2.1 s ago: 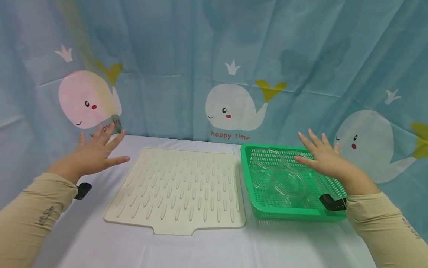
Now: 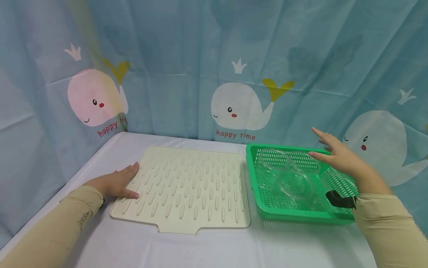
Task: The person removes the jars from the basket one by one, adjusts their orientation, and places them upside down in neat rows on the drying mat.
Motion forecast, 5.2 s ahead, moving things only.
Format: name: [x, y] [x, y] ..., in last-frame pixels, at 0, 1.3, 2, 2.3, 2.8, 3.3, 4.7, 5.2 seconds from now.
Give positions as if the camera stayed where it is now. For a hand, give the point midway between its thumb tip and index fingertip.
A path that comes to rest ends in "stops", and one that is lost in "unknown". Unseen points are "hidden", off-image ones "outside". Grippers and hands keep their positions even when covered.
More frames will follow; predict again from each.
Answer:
clear plastic jar: [293, 188] [289, 187] [279, 189] [278, 190] [278, 189] [278, 189] [280, 178] [277, 162]
right hand: [309, 142] [296, 179] [284, 182] [282, 183] [281, 185] [279, 185] [281, 168] [276, 152]

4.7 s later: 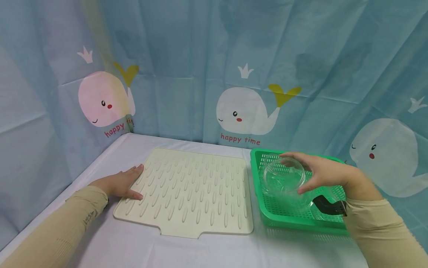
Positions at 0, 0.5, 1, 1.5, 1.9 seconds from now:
clear plastic jar: [284, 183] [281, 167] [259, 158] [238, 158] [233, 157]
right hand: [285, 173] [281, 157] [258, 148] [238, 147] [231, 147]

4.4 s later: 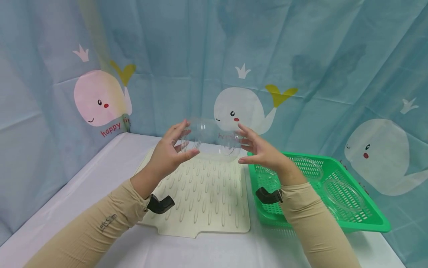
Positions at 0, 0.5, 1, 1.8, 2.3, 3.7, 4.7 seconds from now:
clear plastic jar: [211, 140] [214, 136] [216, 143] [215, 155] [216, 157] stops
left hand: [188, 135] [188, 135] [190, 142] [196, 167] [196, 169] [142, 156] [137, 172]
right hand: [233, 142] [230, 142] [232, 141] [227, 146] [226, 149] stops

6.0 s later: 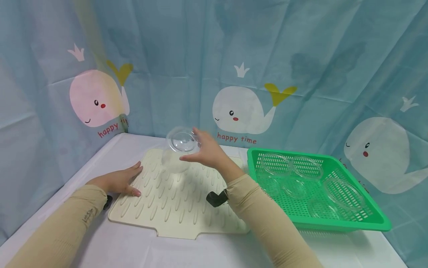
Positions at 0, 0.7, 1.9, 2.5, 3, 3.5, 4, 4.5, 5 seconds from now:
clear plastic jar: [179, 150] [172, 158] stops
right hand: [182, 142] [172, 151] [168, 146] [177, 132] [192, 124] [219, 128] [259, 135] [278, 149] [277, 157]

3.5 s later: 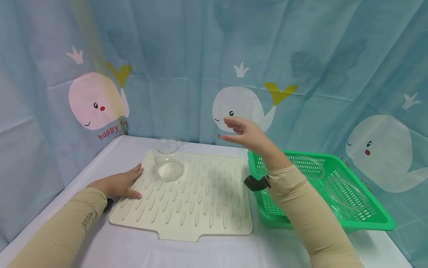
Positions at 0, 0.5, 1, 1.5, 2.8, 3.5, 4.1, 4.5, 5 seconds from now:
clear plastic jar: [273, 173] [273, 173] [273, 173] [273, 173] [276, 185] [275, 187] [276, 185] [280, 184] [284, 178]
right hand: [219, 128] [260, 135] [279, 149] [278, 157] [280, 174] [279, 177] [278, 175] [277, 174] [283, 169]

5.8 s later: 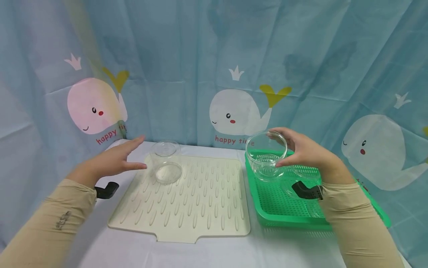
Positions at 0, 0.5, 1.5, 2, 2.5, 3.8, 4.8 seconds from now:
clear plastic jar: [267, 156] [245, 159] [219, 179] [219, 183] [218, 181] [214, 151] [219, 152]
left hand: [140, 152] [177, 155] [210, 176] [211, 181] [211, 181] [189, 147] [193, 158]
right hand: [269, 149] [244, 153] [218, 177] [218, 180] [218, 178] [232, 157] [238, 149]

